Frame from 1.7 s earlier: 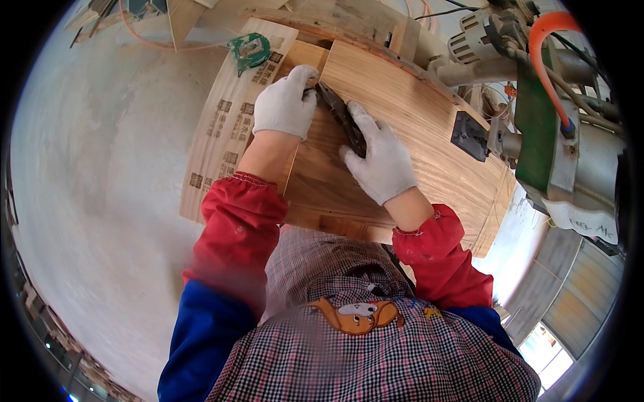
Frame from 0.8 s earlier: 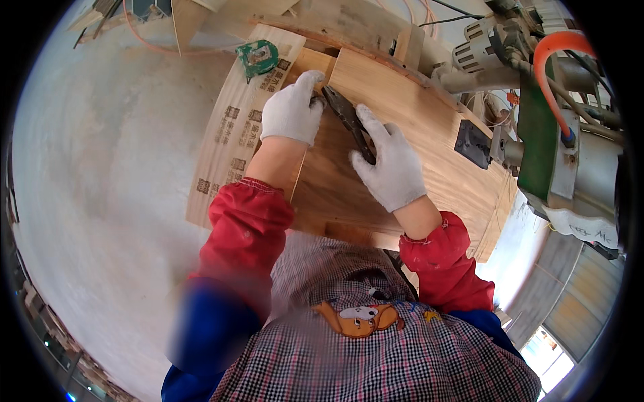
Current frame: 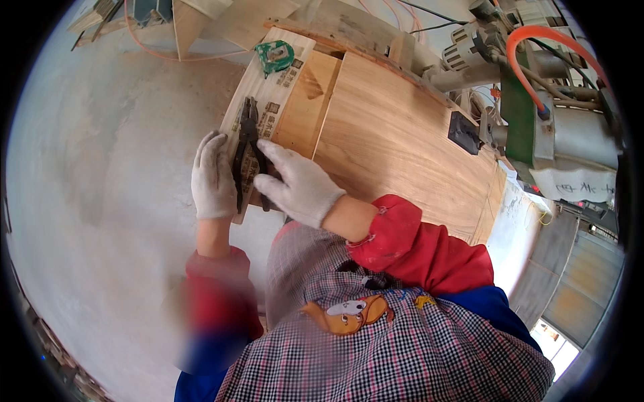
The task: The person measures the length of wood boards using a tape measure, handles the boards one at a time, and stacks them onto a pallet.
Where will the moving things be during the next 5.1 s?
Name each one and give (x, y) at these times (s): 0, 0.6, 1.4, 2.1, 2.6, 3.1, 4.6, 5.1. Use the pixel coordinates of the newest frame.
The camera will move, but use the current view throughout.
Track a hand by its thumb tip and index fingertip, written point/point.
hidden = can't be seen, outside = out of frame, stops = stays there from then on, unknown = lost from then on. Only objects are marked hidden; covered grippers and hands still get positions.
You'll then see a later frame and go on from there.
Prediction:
wood board with logo: (402, 146) (406, 153) (412, 172) (422, 179) (426, 174) (417, 163) stops
left hand: (224, 154)/(223, 138) (317, 202)/(322, 153) (300, 191)/(311, 139) (293, 183)/(305, 131) (289, 185)/(300, 132) (299, 191)/(308, 141) stops
right hand: (265, 179)/(269, 142) (453, 236)/(477, 226) (448, 225)/(469, 216) stops

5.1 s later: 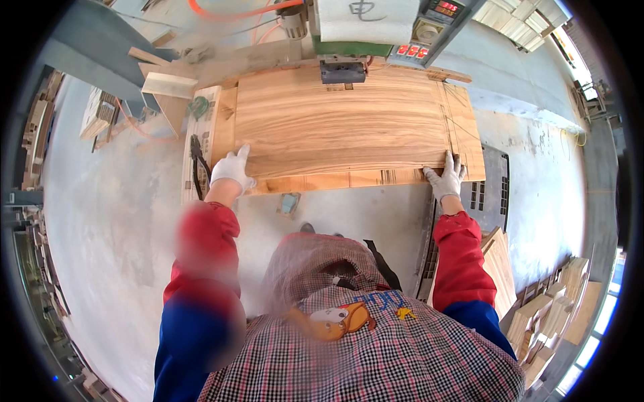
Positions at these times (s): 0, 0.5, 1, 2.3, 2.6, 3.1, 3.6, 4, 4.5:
green tape measure: (199, 107) (199, 107) (199, 107) (199, 107) (199, 107) (199, 107) (201, 105) (294, 192) (324, 206)
wood board with logo: (344, 123) (344, 123) (345, 122) (345, 121) (344, 123) (366, 133) (385, 147) stops
left hand: (252, 183)/(245, 146) (253, 183)/(246, 145) (254, 183)/(247, 146) (251, 183)/(245, 146) (251, 182)/(246, 145) (284, 192)/(279, 159) (206, 111)/(200, 93) (295, 203)/(304, 165) (320, 210)/(319, 204)

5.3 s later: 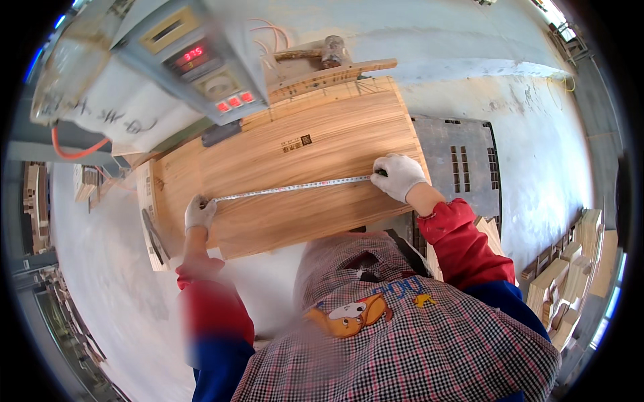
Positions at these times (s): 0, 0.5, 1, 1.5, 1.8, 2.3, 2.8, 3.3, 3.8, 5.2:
green tape measure: (386, 174) (460, 167) (464, 138) (464, 131) stops
wood board with logo: (307, 176) (390, 170) (388, 170) (390, 167) (391, 165) stops
left hand: (213, 203)/(209, 206) (285, 168)/(282, 170) (294, 147)/(292, 150) (286, 146)/(284, 152) (287, 150)/(284, 154) (286, 143)/(284, 147) (287, 136)/(285, 140) stops
right hand: (378, 176)/(383, 175) (453, 173)/(454, 174) (455, 146)/(462, 151) (452, 141)/(461, 144) stops

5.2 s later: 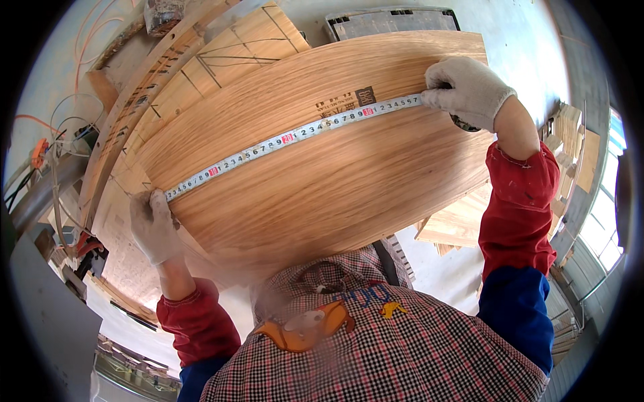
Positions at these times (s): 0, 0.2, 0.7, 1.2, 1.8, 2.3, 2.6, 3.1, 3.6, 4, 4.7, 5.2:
green tape measure: (460, 111) (461, 113) (448, 72) (477, 146) (366, 268) (321, 306) (369, 291) (296, 301) (285, 269) (284, 262) stops
wood board with logo: (317, 151) (317, 151) (321, 148) (341, 117) (315, 164) (224, 184) (215, 186) (212, 191) (224, 189) (221, 199) stops
left hand: (154, 190)/(158, 195) (153, 191)/(158, 195) (183, 222)/(173, 213) (317, 267)/(305, 242) (233, 291)/(232, 268) (219, 302)/(213, 289) (204, 304)/(193, 291) (190, 305)/(188, 299) (185, 303)/(186, 300) (184, 306)/(185, 303) stops
right hand: (427, 97)/(442, 100) (427, 97)/(442, 98) (415, 54)/(428, 54) (458, 125)/(462, 131) (368, 251)/(364, 249) (321, 297)/(316, 294) (349, 288)/(356, 279) (299, 256)/(308, 245) (268, 244)/(289, 231) (261, 240)/(284, 226) stops

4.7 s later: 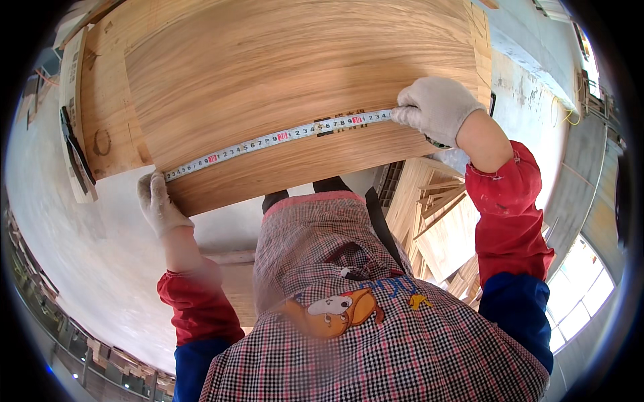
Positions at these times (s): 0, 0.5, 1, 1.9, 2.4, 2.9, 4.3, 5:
green tape measure: (434, 132) (433, 131) (435, 133) (115, 125) (68, 58) hidden hidden hidden
wood board with logo: (300, 90) (299, 90) (300, 80) (308, 79) (308, 79) (355, 111) (320, 318) (308, 323)
left hand: (156, 173)/(159, 173) (156, 173)/(157, 174) (166, 170)/(166, 169) (140, 147)/(109, 100) (84, 63)/(74, 44) (200, 100)/(199, 69) (352, 303)/(352, 295) (330, 315)/(333, 310)
right hand: (399, 112)/(413, 117) (397, 112)/(412, 116) (401, 117)/(416, 115) (153, 160)/(162, 117) (289, 208)/(290, 197) (336, 209)/(324, 191) (279, 320)/(278, 310) (264, 318)/(264, 310)

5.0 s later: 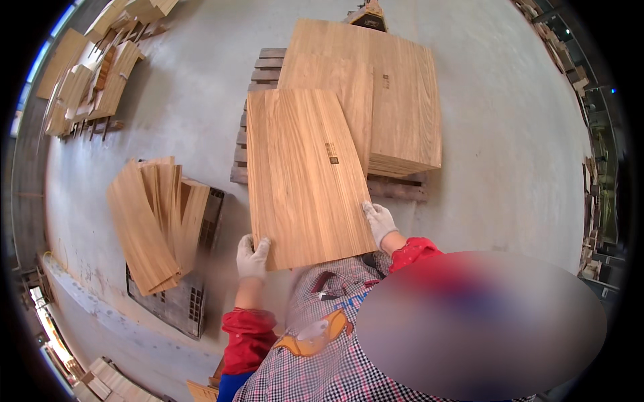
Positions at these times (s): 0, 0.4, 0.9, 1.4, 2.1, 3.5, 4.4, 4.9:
wood board with logo: (305, 176) (310, 160) (218, 197) (203, 225) (240, 139) (327, 127) (324, 115) (324, 115)
wood board with logo: (340, 85) (340, 85) (328, 125) (323, 132) (335, 128) hidden hidden hidden
left hand: (265, 238)/(260, 237) (268, 227)/(261, 218) (190, 281)/(183, 274) (193, 316)/(186, 313) (187, 265)/(180, 252) (181, 254)/(179, 239) (214, 279)/(213, 273) (191, 280)/(198, 285)
right hand: (364, 203)/(360, 211) (365, 195)/(359, 203) (364, 178)/(372, 180) (340, 187)/(346, 194) (297, 106)/(287, 64) (368, 149)/(361, 162) (278, 165)/(275, 164) (177, 235)/(186, 225)

